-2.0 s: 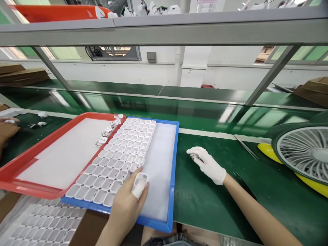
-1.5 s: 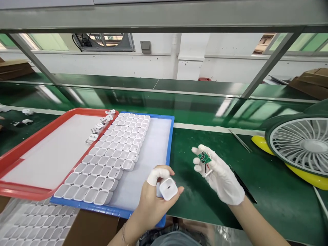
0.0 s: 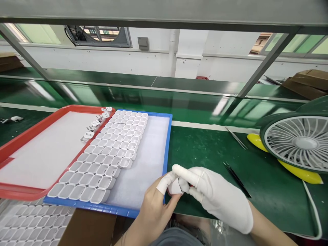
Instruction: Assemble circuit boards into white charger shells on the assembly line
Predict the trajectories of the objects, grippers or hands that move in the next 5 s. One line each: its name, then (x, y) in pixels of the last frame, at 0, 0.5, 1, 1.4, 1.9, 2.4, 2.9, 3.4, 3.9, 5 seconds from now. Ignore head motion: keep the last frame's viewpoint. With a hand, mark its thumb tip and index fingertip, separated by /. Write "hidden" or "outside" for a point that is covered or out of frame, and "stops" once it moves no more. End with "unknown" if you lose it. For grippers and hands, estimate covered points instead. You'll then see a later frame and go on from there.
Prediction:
white charger shell: (176, 186) (175, 189) (190, 200) (188, 185) (184, 185) (165, 165) (155, 165) (187, 200) (160, 171) (167, 164)
circuit board with wired plug cap: (185, 184) (188, 184) (195, 187) (195, 194) (198, 191) (158, 149) (147, 151) (180, 180) (147, 161) (159, 154)
black tweezers: (237, 180) (237, 180) (237, 180) (237, 180) (237, 180) (237, 180) (237, 180) (237, 180) (237, 180) (197, 175)
left hand: (177, 190)/(178, 174) (179, 197)/(176, 185) (194, 201)/(197, 201) (186, 193)/(191, 180) (184, 192)/(194, 185) (162, 156)/(168, 162) (150, 156)/(154, 160) (183, 196)/(181, 193) (152, 165)/(161, 164) (162, 156)/(166, 158)
right hand: (187, 187)/(174, 167) (192, 209)/(202, 167) (193, 201)/(189, 190) (191, 210)/(185, 194) (195, 195)/(199, 189) (202, 186)/(201, 167) (203, 184)/(202, 167) (182, 195)/(192, 177) (228, 172)/(232, 162) (196, 171)/(192, 169)

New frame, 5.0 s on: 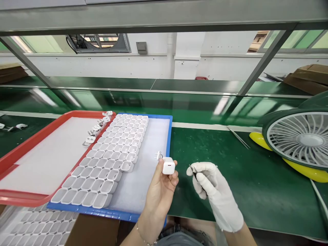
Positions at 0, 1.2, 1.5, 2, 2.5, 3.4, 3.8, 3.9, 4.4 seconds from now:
white charger shell: (168, 166) (169, 163) (168, 164) (170, 165) (173, 168) (175, 168) (176, 174) (177, 175) (175, 170)
circuit board with wired plug cap: (160, 156) (157, 160) (156, 159) (157, 160) (160, 161) (159, 162) (160, 167) stops
black tweezers: (197, 177) (191, 174) (190, 174) (197, 183) (191, 181) (190, 178) (191, 183) (193, 186) (191, 182)
left hand: (163, 158)/(167, 160) (166, 160)/(170, 160) (166, 160)/(171, 161) (166, 161)/(170, 161) (171, 164)/(173, 163) (176, 167)/(173, 161) (182, 174)/(177, 169) (182, 176)/(179, 171) (179, 170)/(177, 166)
right hand: (197, 172)/(192, 170) (183, 171)/(182, 169) (184, 170)/(180, 168) (188, 168)/(183, 157) (180, 172)/(180, 154) (181, 173)/(180, 157) (179, 179)/(182, 162) (179, 181)/(183, 164) (178, 179)/(181, 163)

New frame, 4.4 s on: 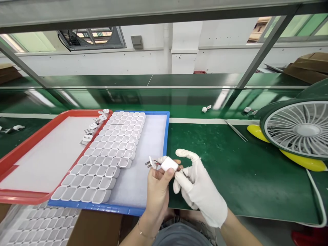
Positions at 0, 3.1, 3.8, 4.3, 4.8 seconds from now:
black tweezers: (184, 176) hidden hidden (223, 139) (223, 139)
circuit board with wired plug cap: hidden hidden (207, 143) (202, 147) (191, 152)

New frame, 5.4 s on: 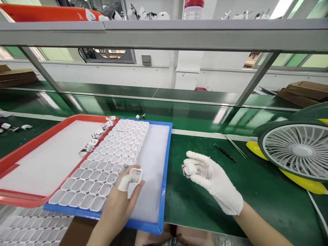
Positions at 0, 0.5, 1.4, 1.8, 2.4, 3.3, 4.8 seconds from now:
white charger shell: (135, 176) (173, 186) (171, 184) (174, 189) (176, 193) (182, 201) (156, 193)
circuit board with wired plug cap: (190, 169) (191, 176) (190, 178) (190, 189) (188, 191) (187, 188) (154, 177)
left hand: (141, 182)/(141, 176) (178, 193)/(174, 169) (180, 194)/(176, 179) (180, 199)/(178, 182) (175, 202)/(178, 183) (186, 205)/(183, 193) (158, 184)/(161, 183)
right hand: (190, 175)/(189, 155) (192, 181)/(191, 162) (191, 182)/(188, 175) (193, 194)/(192, 170) (190, 196)/(178, 173) (182, 204)/(181, 199) (181, 197)/(178, 175)

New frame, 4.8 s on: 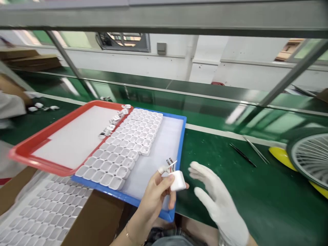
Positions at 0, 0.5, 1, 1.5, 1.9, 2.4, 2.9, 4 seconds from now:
black tweezers: (243, 155) (243, 155) (243, 155) (229, 161) (224, 190) (209, 191) (210, 198) (204, 190)
white charger shell: (177, 181) (68, 170) (143, 174) (173, 168) (181, 169) (182, 168) (185, 170) (186, 172)
circuit board with wired plug cap: (171, 166) (44, 171) (120, 162) (170, 155) (174, 156) (173, 157) (175, 158) (173, 163)
left hand: (175, 173)/(177, 172) (66, 165)/(68, 163) (140, 168)/(137, 168) (169, 164)/(174, 161) (173, 158)/(180, 161) (178, 163)/(182, 162) (182, 165)/(185, 163) (193, 172)/(188, 165)

